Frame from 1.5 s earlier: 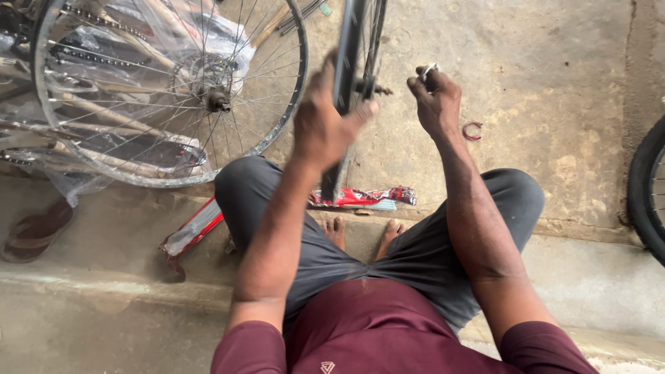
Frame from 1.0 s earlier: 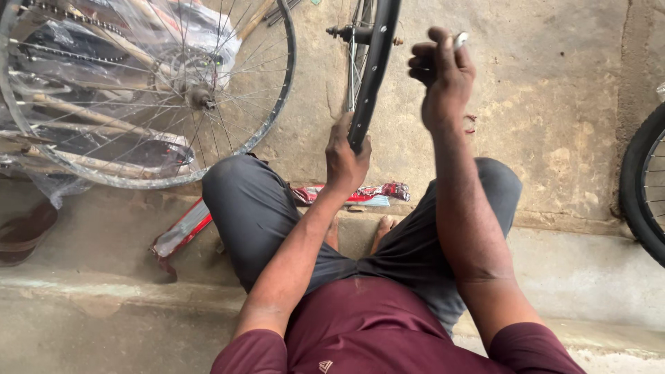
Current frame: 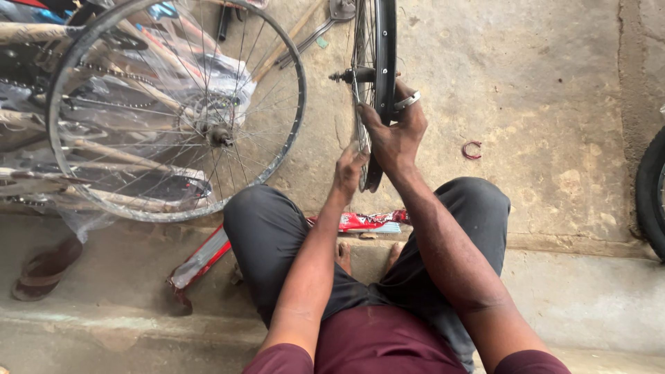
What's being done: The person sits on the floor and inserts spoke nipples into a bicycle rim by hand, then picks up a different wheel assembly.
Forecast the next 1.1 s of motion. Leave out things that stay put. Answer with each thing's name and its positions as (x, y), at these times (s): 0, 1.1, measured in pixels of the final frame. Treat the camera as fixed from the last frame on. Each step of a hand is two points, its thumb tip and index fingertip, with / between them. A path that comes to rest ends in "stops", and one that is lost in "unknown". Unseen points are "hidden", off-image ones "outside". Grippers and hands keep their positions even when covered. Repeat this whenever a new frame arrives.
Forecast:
black bicycle wheel with disc rotor: (374, 75) (457, 66)
small metal spoke wrench: (407, 101) (583, 73)
left hand: (367, 150)/(358, 141) (374, 176)/(361, 166)
right hand: (361, 105)/(390, 79) (554, 75)/(550, 77)

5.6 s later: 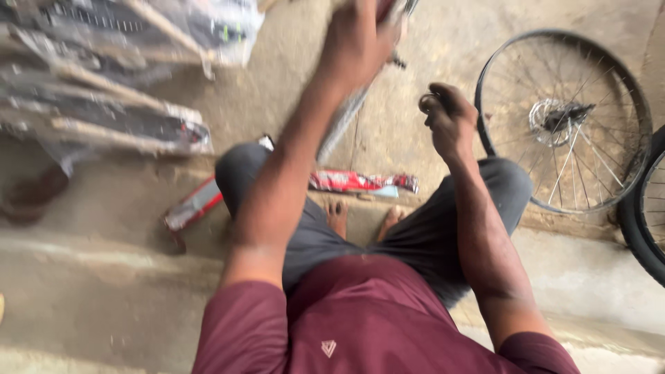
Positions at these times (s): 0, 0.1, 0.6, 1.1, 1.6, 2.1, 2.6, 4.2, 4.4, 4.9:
silver-sided bicycle wheel: (369, 68) (389, 60) (402, 73) (376, 94) (369, 109) (377, 107) (398, 111) (390, 131) (403, 131) (435, 120)
red rim tape: (384, 10) (406, 46) (428, 92) (381, 120) (377, 120) (378, 92) (400, 101) (391, 111) (386, 98) (232, 98)
small metal spoke wrench: (427, 103) (467, 71) outside (388, 29) (378, 39) (411, 40) (445, 40) (396, 89) (414, 99) (486, 69)
left hand: (396, 26)/outside (416, 75)/(395, 12) (363, 136)/(354, 131) (349, 149)/(356, 159) (354, 155)/(354, 168) (347, 141)/(337, 115) (386, 138)/(375, 113) (382, 103)/(376, 112) (347, 118)/(354, 111) (93, 60)/(90, 59)
right hand: (429, 95)/(430, 84) (476, 63)/(476, 51) outside (393, 26)/(392, 31) (390, 30)/(387, 23) outside/(415, 18) (464, 30)/(459, 25) (407, 89)/(415, 83) (413, 99)/(422, 89) (503, 56)/(491, 68)

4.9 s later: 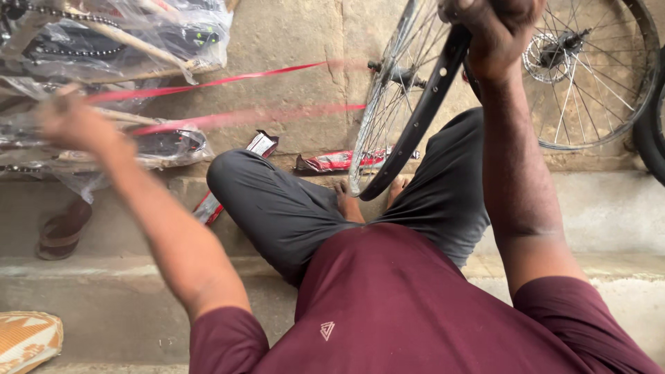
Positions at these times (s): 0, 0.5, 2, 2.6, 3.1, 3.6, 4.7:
silver-sided bicycle wheel: (407, 78) (375, 81) (378, 67) (379, 73) (370, 72) (355, 77) (354, 71)
red rim tape: (218, 102) (246, 129) stops
small metal spoke wrench: (449, 10) hidden hidden hidden hidden (375, 59) (370, 82)
left hand: (80, 92)/(76, 91) (371, 136)/(320, 79) (412, 109)/(361, 42) (408, 112)/(360, 48) (399, 106)/(350, 48) (387, 111)/(339, 54) (390, 116)/(334, 53)

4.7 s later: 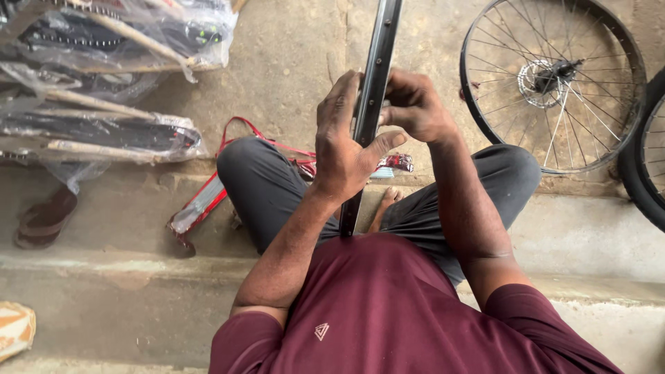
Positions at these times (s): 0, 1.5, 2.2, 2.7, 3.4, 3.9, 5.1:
silver-sided bicycle wheel: (372, 93) (353, 98) (354, 99) (364, 98) (351, 104) (361, 98) (357, 105)
small metal spoke wrench: (386, 105) (368, 120) hidden hidden hidden (378, 111) (372, 115)
left hand: (404, 139)/(355, 76) (387, 136)/(345, 83) (388, 119)/(334, 67) (392, 125)/(341, 74) (381, 121)/(335, 71) (385, 150)/(336, 102) (392, 136)/(342, 81)
right hand: (376, 115)/(368, 92) (362, 122)/(371, 117) (357, 110)/(349, 90) (353, 117)/(361, 100) (352, 124)/(351, 114) (376, 120)/(375, 107) (359, 121)/(369, 117)

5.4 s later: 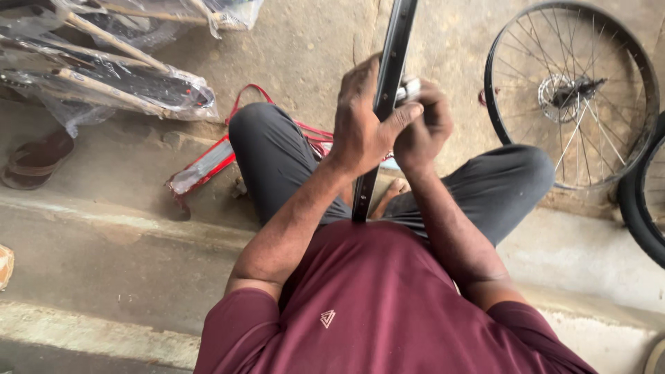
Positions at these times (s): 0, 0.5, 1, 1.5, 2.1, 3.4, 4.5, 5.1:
silver-sided bicycle wheel: (387, 88) (391, 88) (388, 82) (392, 88) (394, 81) (391, 83) (397, 75) (393, 85)
small metal spoke wrench: (407, 89) (400, 104) hidden hidden (410, 94) hidden (404, 98) (415, 89)
left hand: (419, 116)/(392, 67) (417, 123)/(376, 63) (418, 119)/(376, 55) (421, 125)/(380, 60) (414, 126)/(391, 73) (426, 114)/(386, 47) (426, 113)/(390, 47) (410, 140)/(384, 77)
right hand: (405, 106)/(406, 101) (398, 106)/(394, 99) (391, 120)/(387, 100) (388, 118)/(375, 100) (405, 105)/(408, 102) (381, 101)/(384, 95) (399, 98)/(406, 90) (389, 116)/(391, 104)

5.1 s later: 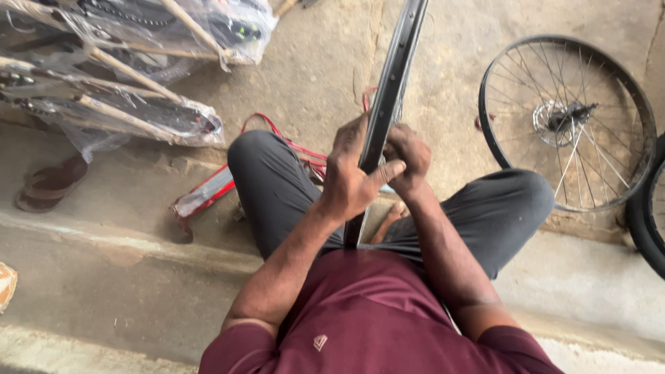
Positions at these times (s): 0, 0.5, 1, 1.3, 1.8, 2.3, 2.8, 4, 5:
small metal spoke wrench: (406, 111) (414, 103) (388, 99) (389, 105) (389, 113) (389, 121) (388, 147) hidden hidden
left hand: (401, 160)/(372, 102) (410, 155)/(376, 101) (407, 137)/(360, 79) (405, 129)/(360, 75) (409, 136)/(362, 79) (409, 135)/(366, 80) (404, 171)/(365, 112) (423, 142)/(385, 83) (416, 151)/(381, 89)
right hand: (383, 138)/(383, 127) (409, 114)/(414, 103) (386, 107)/(381, 98) (383, 124)/(383, 113) (368, 128)/(368, 119) (371, 117)/(381, 109) (372, 149)/(375, 129) (404, 138)/(401, 125) (395, 150)/(396, 139)

